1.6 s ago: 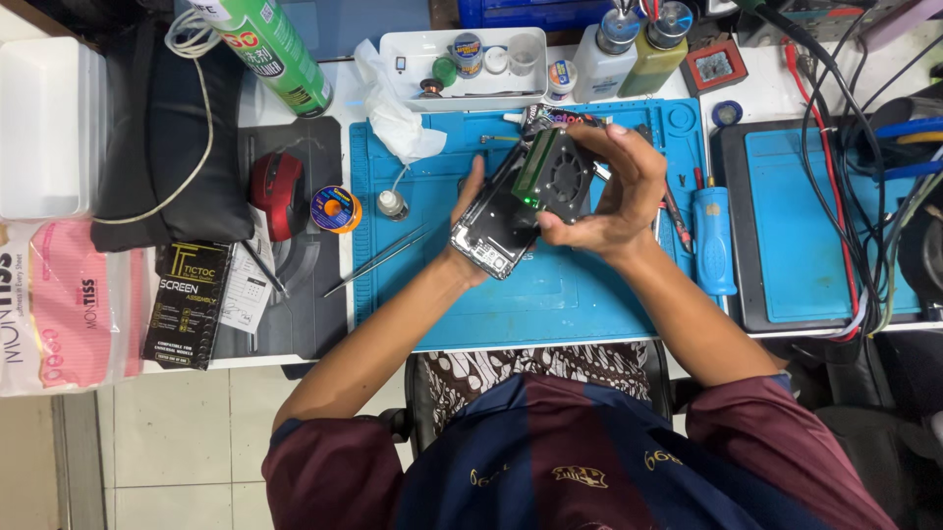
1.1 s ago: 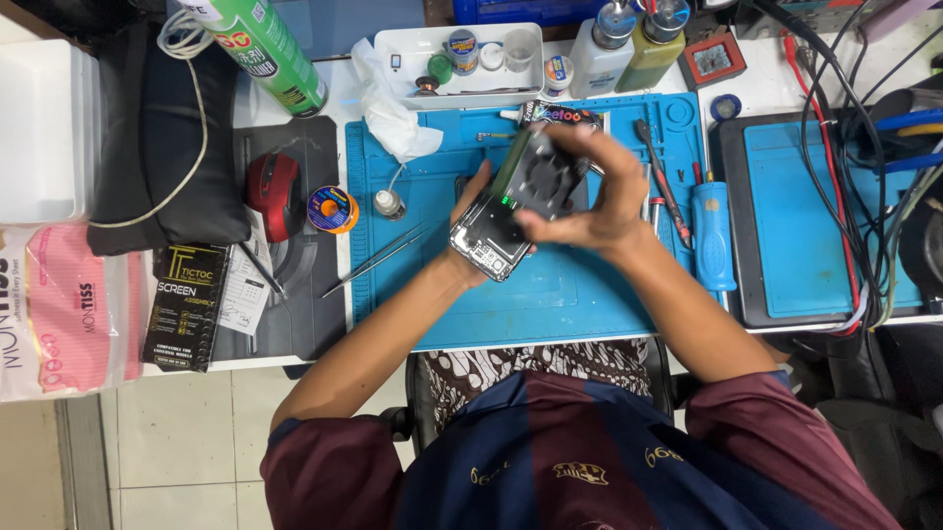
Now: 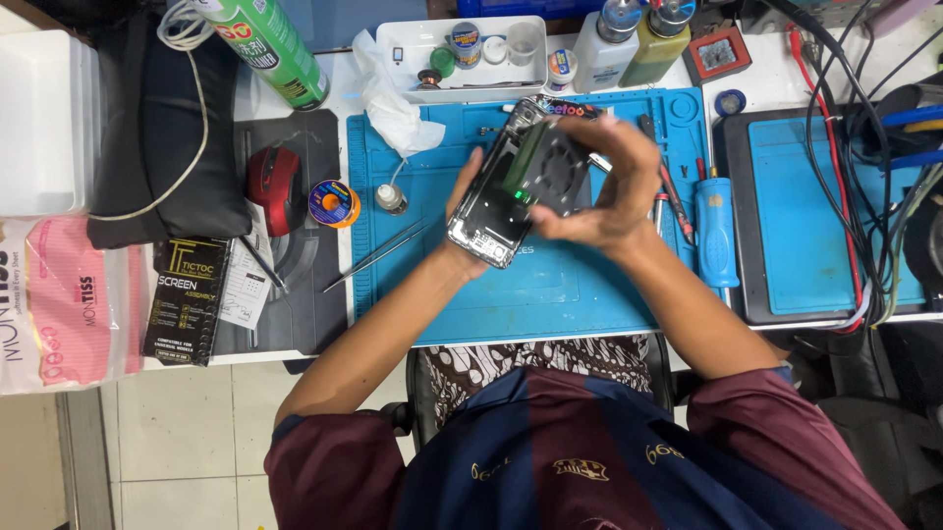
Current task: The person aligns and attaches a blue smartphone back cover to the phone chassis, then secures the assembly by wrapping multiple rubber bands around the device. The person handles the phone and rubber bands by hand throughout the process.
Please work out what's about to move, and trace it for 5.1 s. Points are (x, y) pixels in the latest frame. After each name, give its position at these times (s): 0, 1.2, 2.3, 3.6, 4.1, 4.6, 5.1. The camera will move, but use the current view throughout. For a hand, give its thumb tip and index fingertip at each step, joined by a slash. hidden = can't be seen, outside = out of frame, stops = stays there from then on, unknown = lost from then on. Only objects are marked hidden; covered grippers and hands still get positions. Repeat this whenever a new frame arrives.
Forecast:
black open smartphone chassis: (502, 183) (485, 163) (509, 207) (525, 197) (509, 190) (504, 189) (519, 200)
small black and green square fan with green LED: (547, 166) (545, 190) (553, 175) (636, 128) (586, 178) (547, 243) (579, 187)
left hand: (474, 155)/(529, 154) (435, 146)/(508, 135) (486, 170)/(537, 179) (477, 170)/(557, 175) (464, 165)/(537, 169) (460, 167)/(533, 163) (482, 180)/(534, 176)
right hand: (526, 212)/(608, 121) (523, 231)/(589, 146) (531, 220)/(617, 138) (615, 168)/(711, 82) (564, 221)/(649, 144) (531, 280)/(585, 216) (544, 231)/(640, 166)

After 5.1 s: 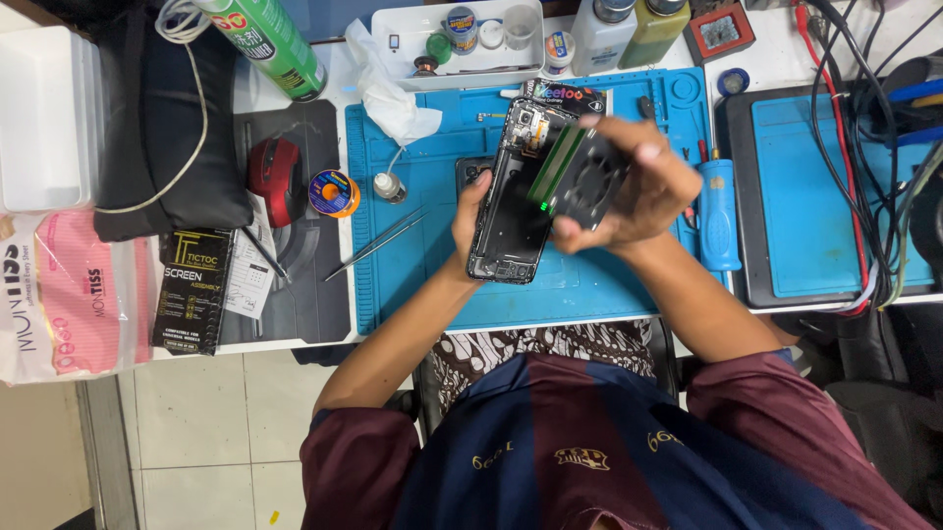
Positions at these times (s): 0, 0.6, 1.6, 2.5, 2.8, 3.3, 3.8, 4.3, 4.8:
black open smartphone chassis: (522, 191) (528, 191) (518, 182) (520, 185) (527, 193) (506, 189) (503, 172) (531, 204) (512, 181)
small black and green square fan with green LED: (581, 177) (532, 229) (515, 258) (530, 221) (546, 193) (609, 118) (541, 237) (613, 122) (534, 229)
left hand: (484, 171)/(537, 166) (490, 175)/(544, 190) (475, 160)/(546, 159) (481, 156)/(542, 165) (488, 162)/(547, 166) (464, 157)/(543, 163) (459, 146)/(535, 149) (500, 177)/(564, 189) (470, 163)/(537, 163)
right hand: (545, 222)/(643, 154) (513, 274)/(579, 208) (502, 301)/(544, 232) (518, 278)/(572, 204) (520, 244)/(592, 168) (575, 158)/(680, 81) (526, 275)/(576, 211) (587, 163)/(673, 88) (516, 267)/(576, 207)

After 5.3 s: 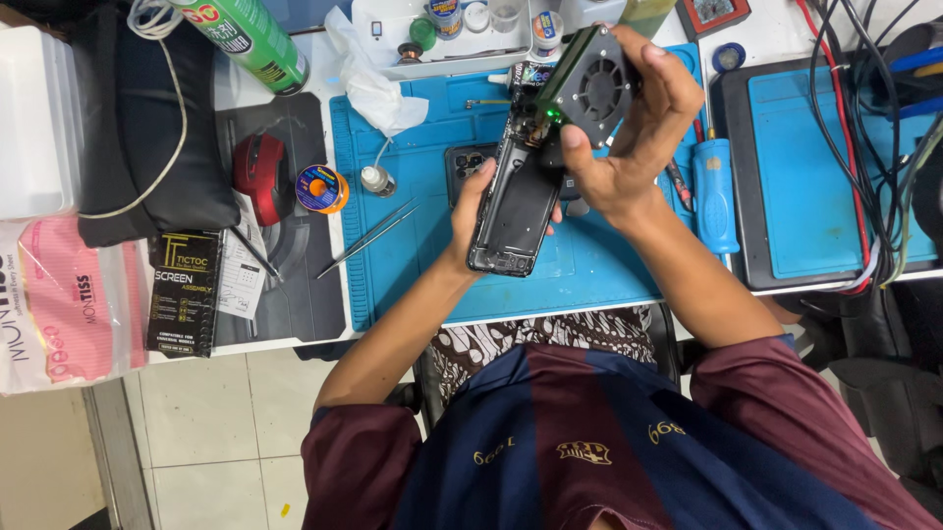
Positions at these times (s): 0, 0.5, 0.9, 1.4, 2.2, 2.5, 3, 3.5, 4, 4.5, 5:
black open smartphone chassis: (525, 185) (498, 163) (508, 163) (537, 152) (530, 140) (516, 143) (522, 160) (509, 143) (494, 155) (478, 118) (523, 156)
small black and green square fan with green LED: (592, 88) (540, 140) (553, 128) (579, 114) (549, 135) (541, 152) (572, 95) (493, 216) (591, 87) (509, 194) (596, 84)
left hand: (486, 159)/(548, 172) (456, 146)/(506, 132) (464, 142)/(523, 138) (496, 147)/(535, 126) (488, 130)/(526, 110) (471, 132)/(509, 124) (487, 143)/(527, 138) (472, 174)/(479, 132) (454, 126)/(522, 132) (430, 108)/(499, 103) (487, 149)/(531, 138)
right hand: (558, 135)/(652, 55) (518, 214)/(590, 117) (520, 187)/(606, 96) (544, 179)/(643, 81) (521, 189)/(606, 102) (517, 202)/(592, 110) (535, 142)/(639, 58) (483, 263)/(522, 190) (546, 129)/(667, 52) (489, 237)/(547, 158) (551, 128)/(672, 51)

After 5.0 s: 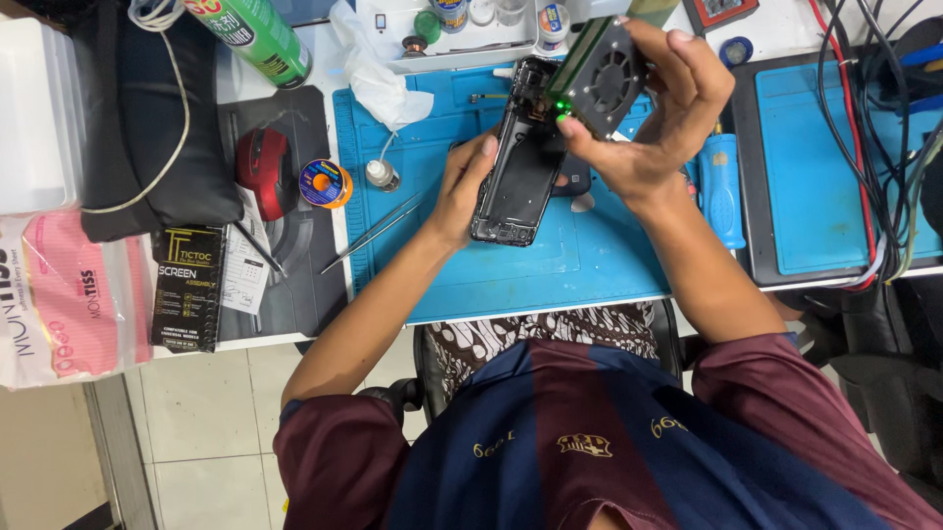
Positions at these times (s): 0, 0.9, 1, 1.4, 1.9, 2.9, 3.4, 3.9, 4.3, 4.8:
black open smartphone chassis: (525, 153) (516, 160) (506, 153) (503, 147) (502, 154) (511, 154) (503, 152) (513, 152) (520, 163) (518, 158)
small black and green square fan with green LED: (598, 79) (604, 84) (569, 121) (493, 206) (555, 124) (526, 172) (524, 169) (508, 195) (577, 110) (556, 127)
left hand: (489, 145)/(533, 134) (485, 141)/(539, 151) (469, 128)/(525, 131) (458, 136)/(510, 144) (467, 132)/(521, 131) (473, 133)/(518, 134) (463, 132)/(513, 131) (470, 136)/(522, 144) (485, 143)/(539, 144) (482, 138)/(532, 143)
right hand: (553, 124)/(675, 45) (557, 127)/(680, 54) (532, 164)/(627, 86) (483, 255)/(525, 181) (523, 175)/(606, 89) (499, 216)/(561, 141) (504, 216)/(563, 139) (497, 249)/(542, 173) (542, 154)/(640, 71) (524, 169)/(614, 89)

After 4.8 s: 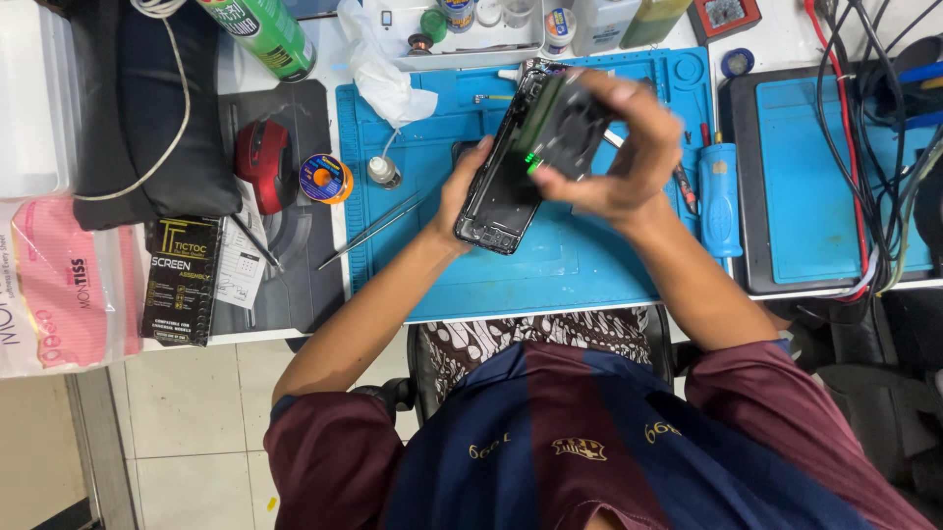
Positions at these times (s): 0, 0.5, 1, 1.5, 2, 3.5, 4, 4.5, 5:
black open smartphone chassis: (519, 159) (522, 158) (522, 165) (524, 163) (503, 147) (500, 147) (499, 136) (504, 137) (526, 145)
small black and green square fan with green LED: (560, 128) (518, 192) (589, 107) (534, 166) (528, 173) (598, 90) (535, 156) (543, 145) (529, 159)
left hand: (484, 137)/(533, 144) (479, 141)/(524, 147) (487, 146)/(539, 150) (493, 144)/(534, 151) (463, 128)/(515, 128) (462, 120)/(529, 126) (456, 117)/(506, 110) (463, 119)/(513, 113) (482, 133)/(529, 130)
right hand: (526, 169)/(619, 93) (499, 239)/(553, 164) (550, 149)/(655, 72) (510, 217)/(575, 138) (508, 220)/(569, 141) (556, 122)/(663, 54) (510, 196)/(569, 125) (518, 189)/(590, 116) (514, 213)/(571, 127)

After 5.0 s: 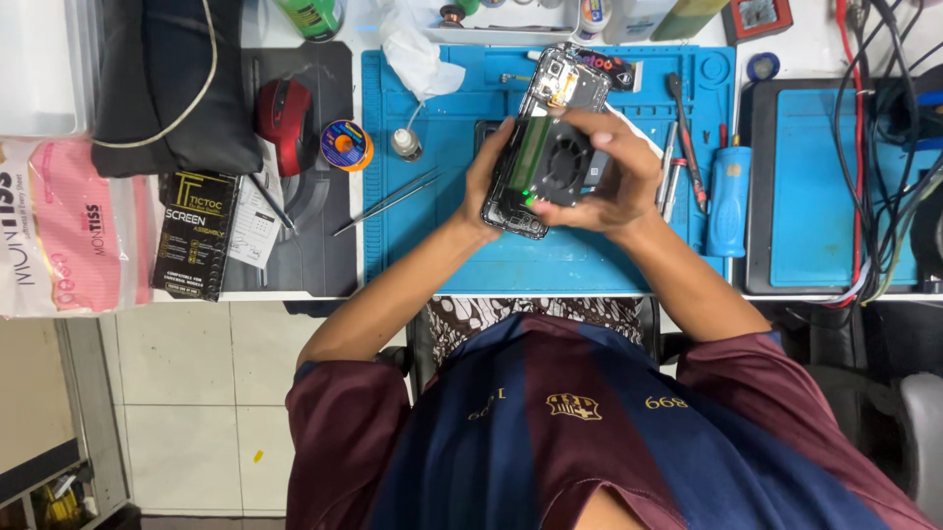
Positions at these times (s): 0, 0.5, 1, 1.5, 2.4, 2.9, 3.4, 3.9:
black open smartphone chassis: (544, 143) (540, 147) (540, 140) (539, 138) (527, 128) (529, 123) (537, 141) (549, 144)
small black and green square fan with green LED: (553, 162) (590, 117) (592, 110) (614, 94) (637, 76) (548, 181) (634, 103) (573, 155)
left hand: (502, 126)/(548, 127) (511, 119)/(558, 125) (507, 119)/(551, 130) (504, 120)/(558, 123) (482, 104)/(552, 117) (485, 108)/(538, 113) (502, 115)/(567, 127) (515, 124)/(561, 133)
right hand: (530, 211)/(599, 137) (558, 164)/(650, 92) (554, 157)/(657, 88) (568, 137)/(686, 76) (590, 115)/(714, 55) (526, 235)/(588, 158) (593, 152)/(708, 83) (541, 204)/(626, 133)

